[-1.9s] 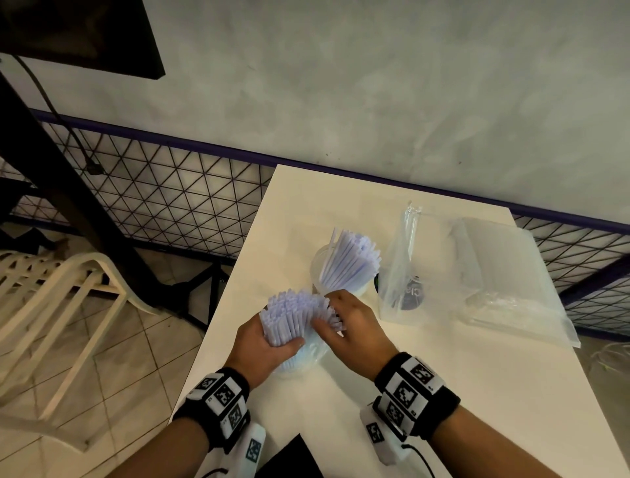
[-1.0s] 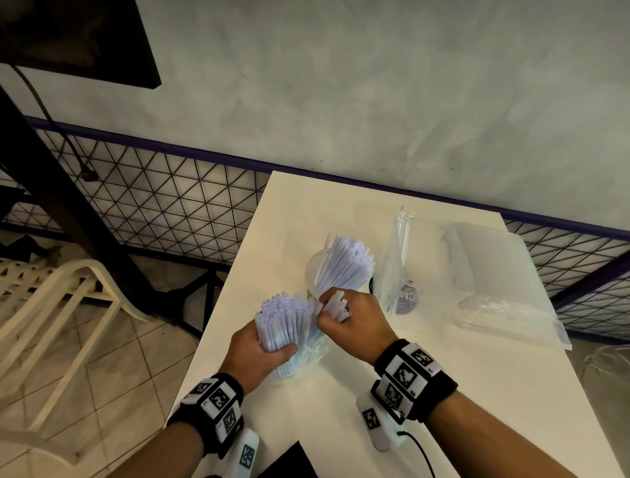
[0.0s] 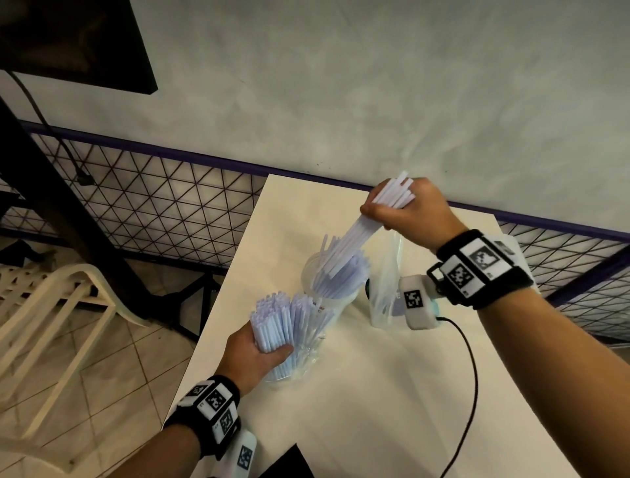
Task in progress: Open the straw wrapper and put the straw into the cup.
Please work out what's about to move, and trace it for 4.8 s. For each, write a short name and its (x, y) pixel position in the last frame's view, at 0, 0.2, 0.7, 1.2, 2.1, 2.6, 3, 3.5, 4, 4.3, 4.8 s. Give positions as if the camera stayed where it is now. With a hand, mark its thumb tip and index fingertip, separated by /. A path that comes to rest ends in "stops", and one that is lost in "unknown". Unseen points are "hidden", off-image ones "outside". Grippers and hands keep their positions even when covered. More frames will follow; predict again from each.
handful of pale lilac straws: (361, 230) (344, 252) hidden hidden hidden hidden hidden hidden hidden hidden hidden
handful of pale lilac straws: hidden hidden hidden hidden (315, 323) (316, 329) (321, 326) (319, 311) (327, 302) (353, 272) (355, 253)
right hand: (366, 206)/(370, 208) (334, 236)/(343, 220) (310, 274)/(321, 226) (327, 241)/(323, 234) (306, 335)/(307, 303) (311, 333)/(308, 322) (306, 327)/(318, 323) (310, 313)/(312, 309) (324, 299)/(325, 293) (350, 260)/(352, 251) (349, 251)/(349, 238)

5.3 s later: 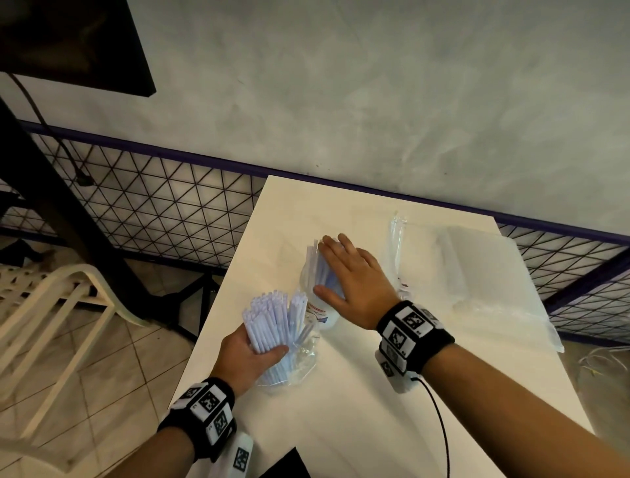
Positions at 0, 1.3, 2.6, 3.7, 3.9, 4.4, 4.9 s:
bundle of pale lilac straws: (274, 329) (284, 338) (280, 335) (269, 328) stops
handful of pale lilac straws: hidden hidden (309, 332) (364, 243) (350, 260) hidden hidden
left hand: (284, 352)/(273, 332) (292, 360)/(287, 334) (301, 351)/(291, 328) (290, 339)/(279, 331) (291, 338)/(282, 328) (289, 338)/(280, 331) (289, 339)/(280, 334)
right hand: (317, 284)/(324, 241) (298, 339)/(298, 326) (299, 338)/(306, 340) (364, 228)/(364, 225) (342, 258)/(350, 256) (319, 272)/(322, 237) (304, 271)/(299, 245)

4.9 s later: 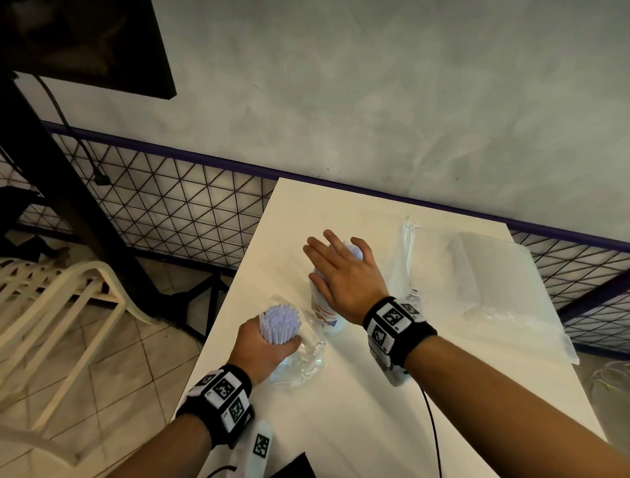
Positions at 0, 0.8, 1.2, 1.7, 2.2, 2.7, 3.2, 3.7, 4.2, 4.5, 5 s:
handful of pale lilac straws: hidden hidden hidden hidden (315, 331) (319, 331) (323, 331) (337, 304) (381, 249) (365, 256) hidden
left hand: (298, 341)/(290, 336) (301, 340)/(292, 329) (304, 341)/(294, 329) (313, 343)/(305, 328) (301, 345)/(297, 333) (299, 341)/(295, 327) stops
right hand: (315, 274)/(310, 248) (309, 313)/(290, 284) (298, 335)/(285, 295) (296, 345)/(295, 308) (302, 338)/(305, 326) (307, 339)/(312, 334) (306, 340)/(311, 331) (328, 292)/(345, 293) (381, 230)/(384, 226) (355, 248)/(361, 244) (324, 270)/(332, 226)

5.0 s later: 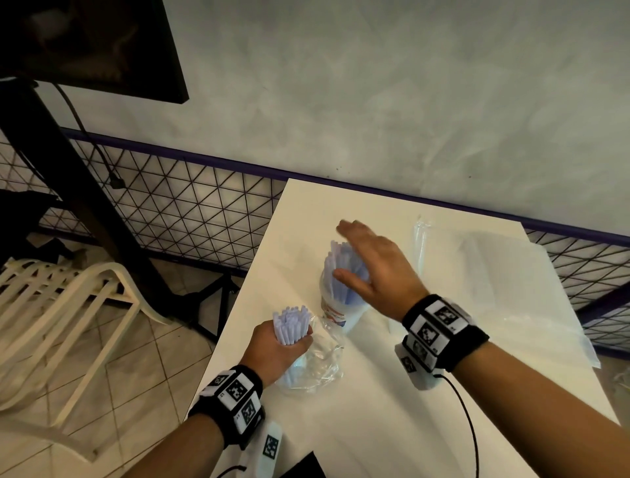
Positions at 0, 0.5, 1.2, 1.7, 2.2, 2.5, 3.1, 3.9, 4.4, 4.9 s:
handful of pale lilac straws: hidden hidden hidden hidden (330, 330) (336, 332) (353, 297) (370, 259) hidden hidden
left hand: (310, 340)/(308, 331) (309, 340)/(308, 332) (310, 342)/(306, 333) (321, 348)/(317, 334) (320, 346)/(315, 340) (315, 346)/(311, 344) stops
right hand: (334, 271)/(342, 227) (339, 276)/(330, 235) (331, 282)/(318, 256) (303, 347)/(303, 320) (319, 340)/(327, 335) (321, 335)/(327, 337) (344, 292)/(348, 291) (348, 273)/(356, 233) (338, 270)/(334, 242) (345, 253)/(334, 237)

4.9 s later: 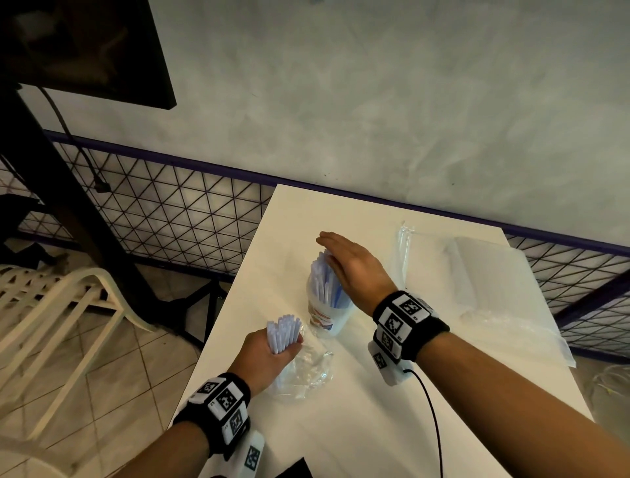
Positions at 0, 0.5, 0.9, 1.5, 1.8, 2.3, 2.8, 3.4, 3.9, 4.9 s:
handful of pale lilac straws: hidden hidden hidden (308, 330) (318, 333) (325, 331) (362, 260) (345, 265) hidden hidden
left hand: (301, 344)/(297, 344) (300, 343)/(296, 343) (302, 344)/(299, 344) (306, 348)/(309, 340) (307, 345)/(302, 343) (299, 338)/(296, 343) (300, 337)/(289, 347) (301, 338)/(291, 348) (300, 339)/(291, 349) (302, 351)/(302, 350)
right hand: (331, 257)/(320, 241) (327, 301)/(326, 260) (299, 326)/(284, 294) (292, 339)/(295, 330) (306, 339)/(308, 337) (307, 333)/(313, 338) (360, 248)/(361, 247) (329, 277)/(334, 238) (320, 282)/(317, 248) (279, 353)/(278, 318)

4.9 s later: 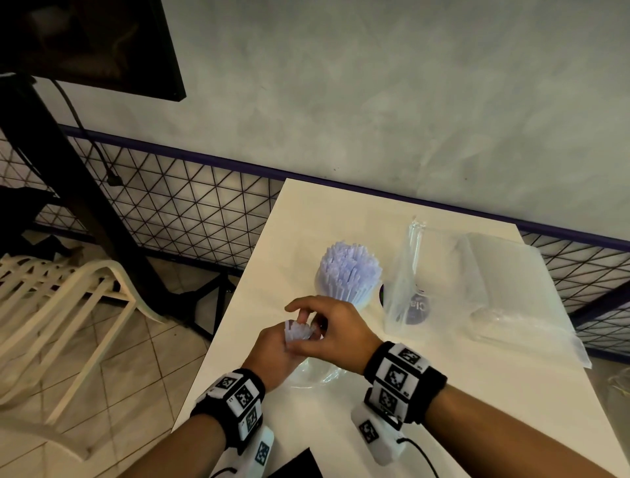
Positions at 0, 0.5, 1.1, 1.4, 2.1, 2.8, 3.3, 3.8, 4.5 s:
bundle of pale lilac straws: (297, 334) (308, 333) (318, 335) (319, 334) (366, 259) (366, 253) hidden hidden hidden
clear plastic straw wrapper: (312, 374) (311, 375) (310, 377) (313, 383) (426, 415) stops
left hand: (310, 346)/(310, 344) (310, 360)/(311, 339) (318, 365)/(314, 340) (320, 383)/(315, 340) (316, 328)/(310, 304) (366, 312)/(329, 266) (363, 312)/(331, 265) (357, 313)/(330, 268) (357, 312)/(327, 268)
right hand: (287, 347)/(286, 312) (295, 346)/(297, 337) (303, 345)/(320, 341) (307, 339)/(325, 340) (354, 253)/(357, 251) (359, 243)/(360, 247) (335, 286)/(350, 216) (344, 264)/(337, 248) (341, 265)/(331, 249)

